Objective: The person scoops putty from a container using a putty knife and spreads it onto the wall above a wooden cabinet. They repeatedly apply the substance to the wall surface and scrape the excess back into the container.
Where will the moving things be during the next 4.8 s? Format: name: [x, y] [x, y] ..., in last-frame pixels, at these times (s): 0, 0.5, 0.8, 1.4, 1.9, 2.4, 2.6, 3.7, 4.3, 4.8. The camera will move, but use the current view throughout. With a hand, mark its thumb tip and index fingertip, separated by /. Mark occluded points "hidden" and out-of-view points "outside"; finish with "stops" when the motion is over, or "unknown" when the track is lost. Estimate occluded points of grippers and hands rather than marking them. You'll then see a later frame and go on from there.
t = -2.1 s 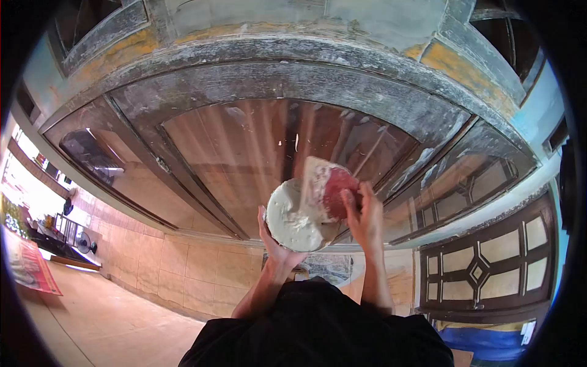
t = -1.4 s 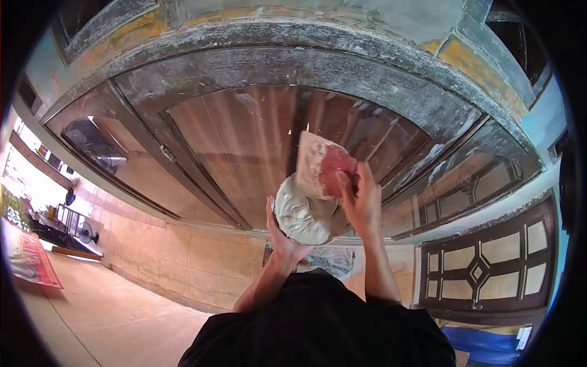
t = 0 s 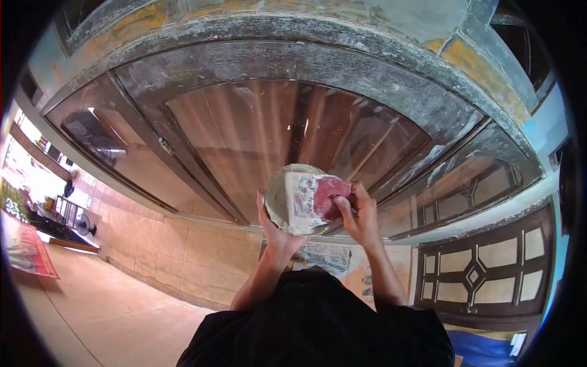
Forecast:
round container of white putty: [298, 199] [297, 201] [299, 203] [298, 202] [296, 203] [300, 206] [294, 206] [299, 215] [303, 213] [301, 210]
red putty knife: [316, 198] [333, 183] [336, 178] [332, 172] [311, 186] [326, 163] [321, 184] [306, 182] [314, 181] [322, 176]
left hand: [258, 192]/[295, 176] [255, 195]/[288, 178] [254, 197]/[289, 180] [255, 195]/[291, 180] [254, 193]/[289, 179] [257, 199]/[290, 185] [252, 197]/[285, 182] [257, 203]/[289, 189] stops
right hand: [335, 197]/[339, 191] [351, 189]/[352, 186] [348, 184]/[354, 183] [348, 176]/[356, 178] [335, 184]/[340, 181] [343, 168]/[352, 172] [339, 181]/[347, 182] [324, 185]/[333, 183] [334, 186]/[343, 185] [343, 177]/[352, 179]

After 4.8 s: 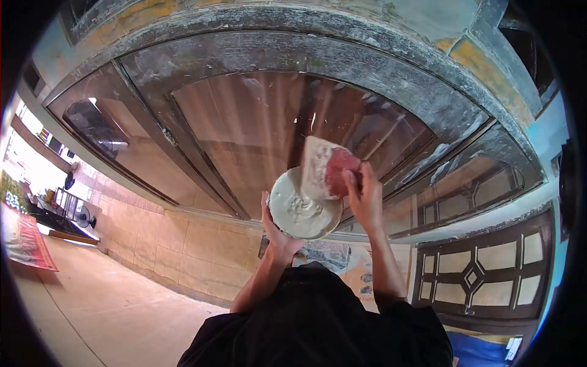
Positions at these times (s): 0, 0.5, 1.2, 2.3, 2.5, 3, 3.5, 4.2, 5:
red putty knife: [328, 170] [335, 169] [318, 167] [334, 166] [333, 163] [324, 186] [342, 172] [344, 170] [343, 196]
left hand: [263, 194]/[296, 179] [264, 194]/[298, 180] [265, 194]/[299, 182] [251, 190]/[288, 175] [249, 190]/[289, 175] [252, 191]/[288, 174] [251, 190]/[288, 174] [251, 189]/[288, 172] [247, 186]/[287, 168]
right hand: [349, 171]/[358, 174] [350, 172]/[356, 172] [335, 173]/[343, 166] [352, 164]/[363, 164] [352, 152]/[360, 149] [337, 174]/[340, 176] [354, 187]/[366, 181] [358, 182]/[353, 176] [364, 203]/[354, 188]

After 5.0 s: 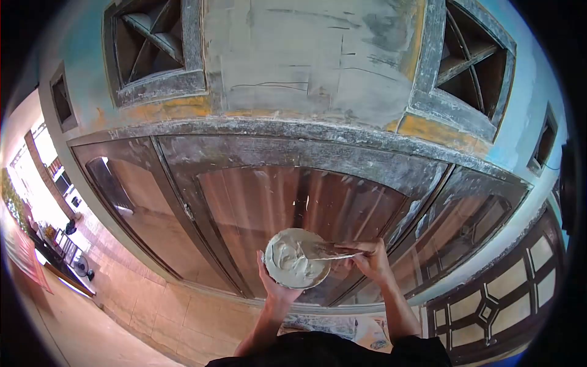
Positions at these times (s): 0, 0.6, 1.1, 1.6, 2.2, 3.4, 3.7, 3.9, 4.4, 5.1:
round container of white putty: [297, 259] [294, 257] [291, 254] [286, 253] [284, 254] [279, 258] stops
red putty knife: [332, 253] [314, 237] [317, 233] [305, 250] [340, 176] outside outside outside outside outside
left hand: [258, 252]/[288, 239] [256, 250]/[286, 234] [253, 250]/[280, 235] [250, 250]/[279, 234] [244, 251]/[273, 236] [238, 255]/[270, 240] [242, 254]/[275, 238] [237, 257]/[270, 240] [244, 256]/[276, 239] [243, 255]/[276, 239]
right hand: [348, 256]/[340, 246] [335, 236]/[328, 223] [333, 245]/[335, 240] [327, 260]/[321, 255] [359, 186]/[358, 178] outside outside outside outside outside

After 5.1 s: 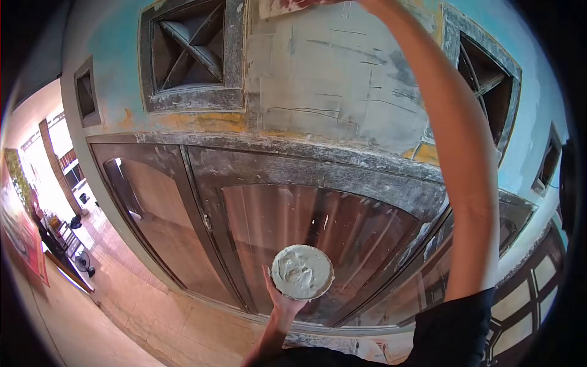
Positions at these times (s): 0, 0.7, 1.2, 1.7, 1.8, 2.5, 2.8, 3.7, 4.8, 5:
round container of white putty: [302, 272] [306, 272] [312, 269] [310, 271] [311, 271] [313, 272] [318, 272] [320, 264] [325, 268] [326, 270]
red putty knife: [292, 6] [295, 7] [338, 7] [410, 19] [372, 12] [403, 22] [465, 48] [431, 33] [456, 51] [435, 55]
left hand: [263, 267]/[295, 254] [268, 266]/[299, 253] [274, 263]/[306, 252] [272, 265]/[304, 254] [273, 265]/[305, 254] [277, 266]/[306, 255] [282, 264]/[311, 254] [284, 259]/[311, 248] [289, 263]/[316, 252] [290, 265]/[318, 253]
right hand: outside outside outside [427, 4]/[424, 8] outside [423, 13]/[427, 22] [489, 51]/[483, 45] [450, 42]/[443, 30] [473, 58]/[464, 49] [457, 70]/[439, 60]

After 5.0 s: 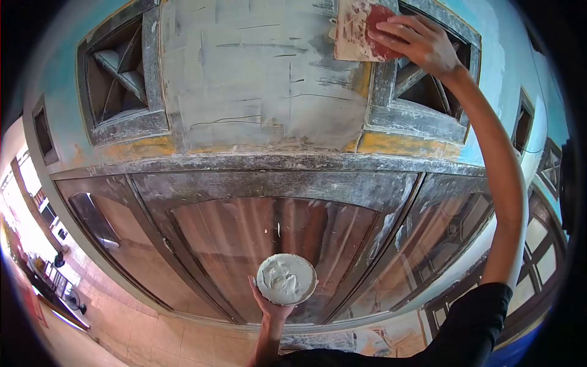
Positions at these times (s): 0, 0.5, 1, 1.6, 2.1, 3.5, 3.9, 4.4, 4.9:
round container of white putty: [286, 279] [284, 280] [280, 279] [284, 280] [287, 283] [281, 284] [280, 285] stops
red putty knife: [368, 30] [370, 29] [398, 36] [387, 31] [413, 43] [392, 101] [388, 97] [395, 88] [431, 158]
right hand: [398, 43]/[372, 35] [405, 43]/[378, 30] [427, 48]/[405, 38] [417, 43]/[395, 29] [441, 60]/[421, 44] [407, 102]/[406, 96] [399, 97]/[403, 97] [412, 91]/[409, 86] [432, 175]/[436, 166]

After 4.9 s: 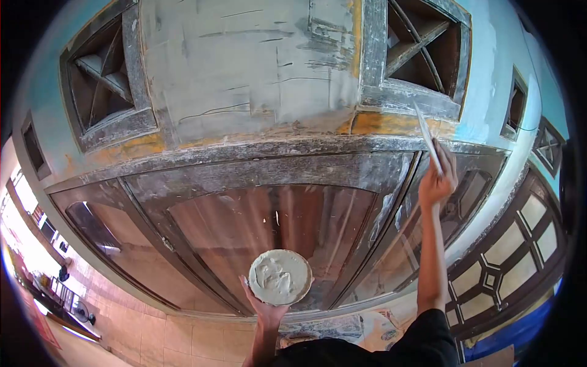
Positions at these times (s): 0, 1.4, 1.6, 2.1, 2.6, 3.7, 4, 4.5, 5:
round container of white putty: [280, 277] [290, 276] [290, 276] [293, 276] [293, 277] [293, 280] [293, 277] [291, 278] [285, 280]
red putty knife: [427, 136] [419, 161] [395, 143] [381, 150] [382, 153] [385, 153] [373, 162] [321, 252] [317, 265]
left hand: [241, 277]/[269, 259] [252, 273]/[278, 258] [252, 273]/[278, 259] [255, 272]/[282, 260] [254, 274]/[280, 261] [253, 276]/[280, 262] [252, 273]/[280, 259] [245, 279]/[277, 261] [242, 285]/[272, 263]
right hand: [429, 153]/[433, 144] [409, 172]/[417, 164] [401, 162]/[398, 161] [383, 163]/[377, 164] [387, 167]/[380, 167] [385, 168]/[381, 171] [377, 178]/[372, 181] [329, 242]/[335, 242] [321, 257]/[324, 257]

